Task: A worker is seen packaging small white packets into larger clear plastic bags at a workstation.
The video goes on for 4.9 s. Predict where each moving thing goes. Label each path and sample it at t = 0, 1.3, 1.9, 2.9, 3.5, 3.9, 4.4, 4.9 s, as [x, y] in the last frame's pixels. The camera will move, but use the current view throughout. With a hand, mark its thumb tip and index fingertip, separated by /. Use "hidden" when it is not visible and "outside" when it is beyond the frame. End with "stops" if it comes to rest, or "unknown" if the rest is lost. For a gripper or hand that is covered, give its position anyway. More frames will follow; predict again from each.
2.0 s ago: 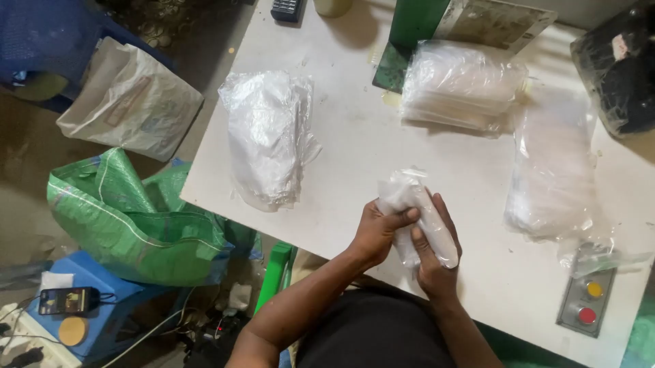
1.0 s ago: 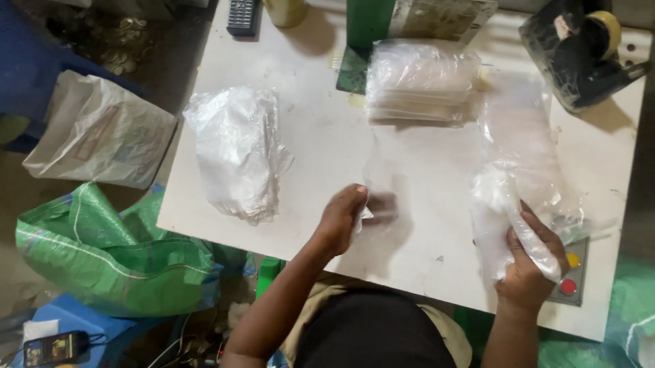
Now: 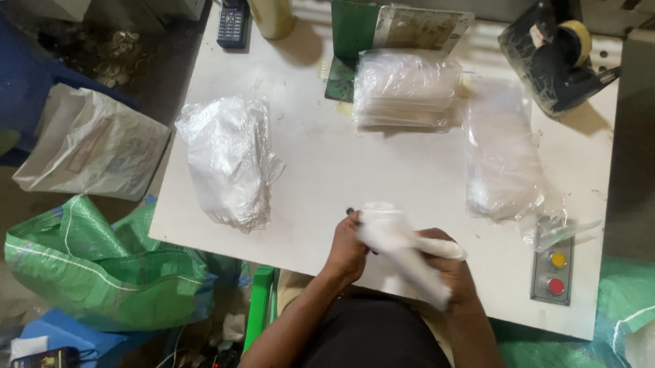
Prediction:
folded white plastic bundle: [404, 250] [395, 192] [359, 208] [410, 221] [380, 251] [386, 264] [380, 257] [351, 184]
clear plastic bag: [381, 227] [389, 188] [358, 206] [410, 221] [380, 250] [386, 265] [379, 258] [349, 186]
left hand: [373, 241]/[368, 236] [433, 227]/[431, 227] [371, 216]/[381, 193] [390, 209]/[393, 209] [368, 220]/[371, 215] [375, 239]/[371, 239] [369, 245]/[366, 250] [353, 208]/[353, 206]
right hand: [417, 251]/[413, 239] [419, 215]/[418, 229] [403, 207]/[391, 206] [414, 244]/[413, 230] [394, 224]/[389, 226] [388, 238]/[395, 241] [439, 228]/[429, 225] [607, 52]/[605, 57]

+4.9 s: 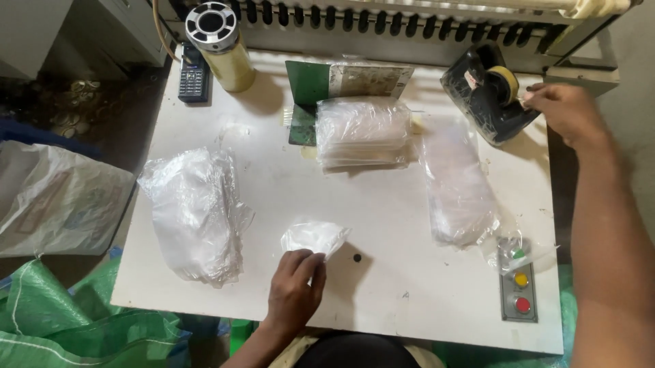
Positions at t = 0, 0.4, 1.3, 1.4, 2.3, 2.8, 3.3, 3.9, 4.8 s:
folded white plastic bundle: [314, 241] [339, 237] [299, 191] stops
folded white plastic bundle: [458, 184] [458, 184] [455, 187] [457, 189] [355, 244] [382, 271] [409, 265] [372, 259] [376, 267]
clear plastic bag: [314, 241] [339, 237] [300, 195] [300, 195] hidden hidden hidden hidden hidden
clear plastic bag: [517, 250] [517, 250] [517, 250] [517, 250] [442, 318] hidden hidden hidden hidden
left hand: [321, 260]/[321, 258] [346, 260]/[350, 272] [272, 204]/[246, 188] [274, 216]/[254, 200] [348, 232]/[346, 226] [371, 247]/[367, 242] [389, 248]/[393, 247] [346, 259]/[346, 234] [366, 263]/[362, 254]
right hand: [527, 99]/[527, 102] [495, 182]/[486, 179] [464, 176]/[491, 167] [450, 183]/[492, 170] [444, 313]/[465, 274] [416, 249]/[400, 245] [403, 269]/[402, 252] [372, 298]/[391, 261] [366, 280]/[382, 242]

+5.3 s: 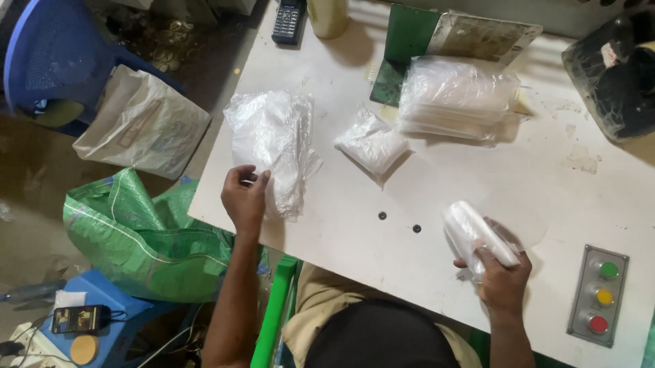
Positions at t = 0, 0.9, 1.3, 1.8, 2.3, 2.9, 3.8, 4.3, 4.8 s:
folded white plastic bundle: [479, 238] [470, 250] [530, 264] [506, 257] [550, 263] [519, 251] [477, 254] [488, 227] [489, 200]
clear plastic bag: [517, 223] [458, 224] [459, 233] [450, 211] [455, 209] [453, 232] [449, 242] [477, 211] [488, 196]
left hand: [267, 174]/[255, 170] [434, 229]/[431, 219] [436, 218]/[437, 213] [433, 220]/[428, 215] [436, 219]/[435, 204] [428, 221]/[419, 201] [430, 234]/[425, 229] [450, 228]/[462, 217] [478, 250]/[483, 252]
right hand: [476, 243]/[486, 227] [470, 275]/[479, 246] [519, 264]/[533, 256] [495, 264]/[491, 248] [569, 271]/[553, 251] [513, 269]/[521, 248] [475, 264]/[471, 241] [486, 248]/[500, 219] [493, 233]/[490, 230]

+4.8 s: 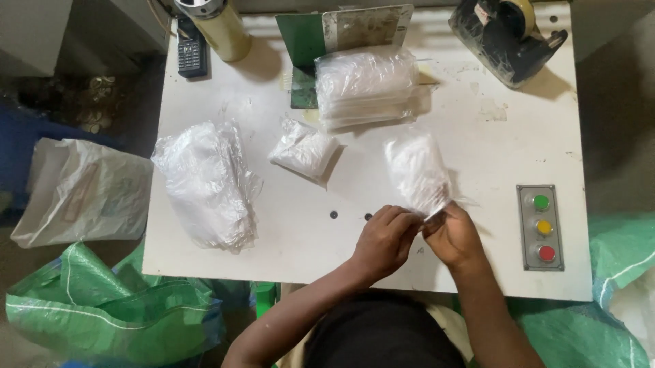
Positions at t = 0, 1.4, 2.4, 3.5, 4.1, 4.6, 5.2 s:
folded white plastic bundle: [418, 174] [395, 228] [391, 259] [341, 203] [361, 196] [338, 183] [267, 150]
clear plastic bag: [418, 170] [395, 224] [386, 256] [337, 199] [357, 194] [329, 183] hidden
left hand: [416, 223]/[420, 224] [381, 222]/[376, 191] [382, 230]/[381, 229] [341, 215]/[336, 212] [373, 215]/[373, 216] [305, 179]/[310, 182] [351, 221]/[345, 193]
right hand: [434, 202]/[430, 200] [361, 194]/[364, 165] [392, 230]/[389, 225] [551, 19]/[551, 28] [403, 184]/[406, 191] [376, 182]/[379, 177] [370, 231]/[366, 210]

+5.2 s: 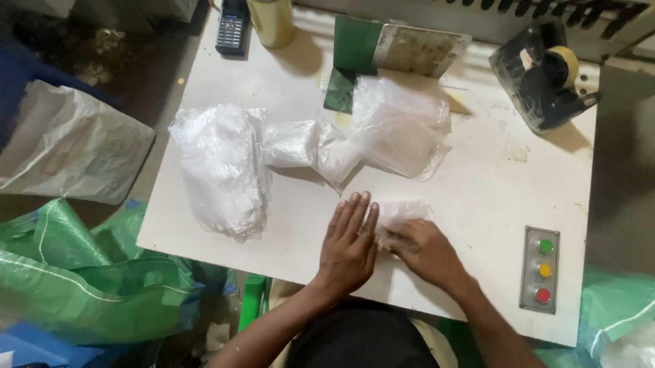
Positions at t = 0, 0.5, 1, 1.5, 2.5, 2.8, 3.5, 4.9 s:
white packet in clear bag: [403, 220] [407, 220] [392, 263] [416, 290] [404, 306] [387, 241] [377, 218] [326, 193]
white packet in clear bag: [401, 141] [401, 141] [401, 141] [401, 141] [401, 141] [401, 141] [401, 141] [422, 236]
left hand: [376, 232]/[377, 204] [386, 246]/[378, 206] [380, 253]/[379, 243] [399, 268]/[393, 251] [405, 297]/[403, 291] [376, 251]/[374, 248] [389, 235]/[386, 237] [408, 239]/[400, 226]
right hand: [387, 244]/[387, 224] [359, 251]/[374, 201] [391, 266]/[389, 255] [411, 260]/[409, 248] [422, 307]/[426, 308] [572, 156]/[557, 153] [534, 158]/[535, 161] [429, 248]/[455, 208]

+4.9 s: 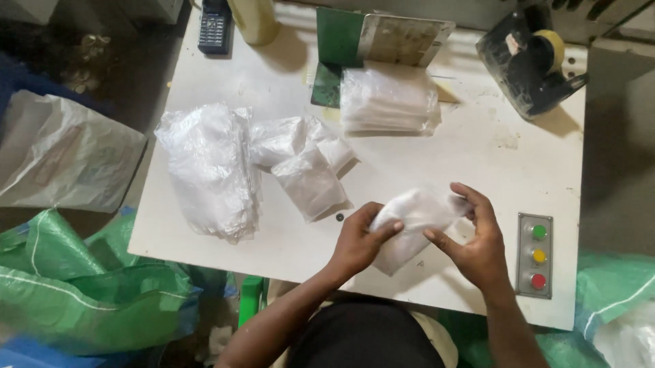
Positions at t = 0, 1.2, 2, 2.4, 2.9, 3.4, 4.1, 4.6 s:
white packet in clear bag: [416, 223] [385, 285] [369, 222] [399, 230] [391, 221] [323, 159] [326, 171] [326, 171]
white packet in clear bag: [389, 99] [389, 99] [389, 99] [389, 99] [389, 99] [389, 99] [421, 211] [398, 259]
left hand: [400, 226]/[393, 215] [392, 263]/[384, 253] [380, 238]/[375, 233] [417, 246]/[417, 253] [407, 240]/[405, 241] [308, 162]/[295, 152] [407, 218]/[401, 208] [389, 240]/[384, 222]
right hand: [422, 235]/[446, 193] [401, 266]/[395, 266] [584, 85]/[586, 96] [568, 125]/[570, 125] [412, 233]/[417, 247] [407, 134]/[406, 124] [435, 229]/[491, 182] [406, 243]/[406, 223]

